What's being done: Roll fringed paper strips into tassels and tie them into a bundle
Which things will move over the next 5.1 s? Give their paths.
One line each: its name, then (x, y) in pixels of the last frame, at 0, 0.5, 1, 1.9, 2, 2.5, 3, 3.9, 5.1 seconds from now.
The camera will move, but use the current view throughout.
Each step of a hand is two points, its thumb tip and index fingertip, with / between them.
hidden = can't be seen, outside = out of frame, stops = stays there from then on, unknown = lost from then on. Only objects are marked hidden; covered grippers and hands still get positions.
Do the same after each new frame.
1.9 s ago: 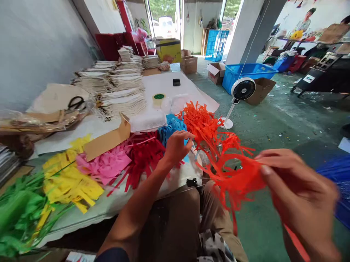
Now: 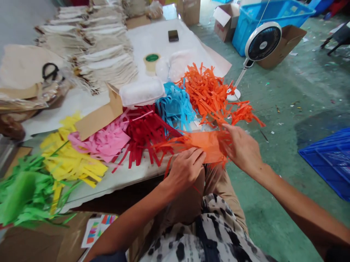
left hand: (203, 167)/(207, 155) (199, 159)/(202, 160) (198, 148)/(195, 150) (196, 147)/(194, 143) (196, 148)/(193, 143) (199, 158)/(203, 153) (215, 166)/(213, 147) (174, 156)/(176, 154) (196, 152)/(195, 156)
right hand: (224, 143)/(221, 130) (216, 161)/(208, 156) (218, 147)/(219, 150) (217, 144)/(221, 147) (217, 144)/(221, 148) (217, 145)/(221, 147) (216, 144)/(221, 147) (223, 160)/(213, 151) (220, 147)/(223, 149)

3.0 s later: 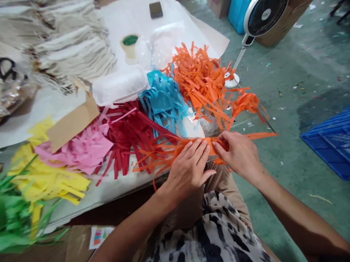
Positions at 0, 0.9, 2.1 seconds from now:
orange fringed paper sheet: (205, 147) (195, 148) (204, 152)
left hand: (214, 170)/(211, 147) (164, 163)/(167, 160) (191, 155)/(190, 159)
right hand: (215, 142)/(220, 145) (224, 160)/(212, 151) (220, 146)/(223, 148)

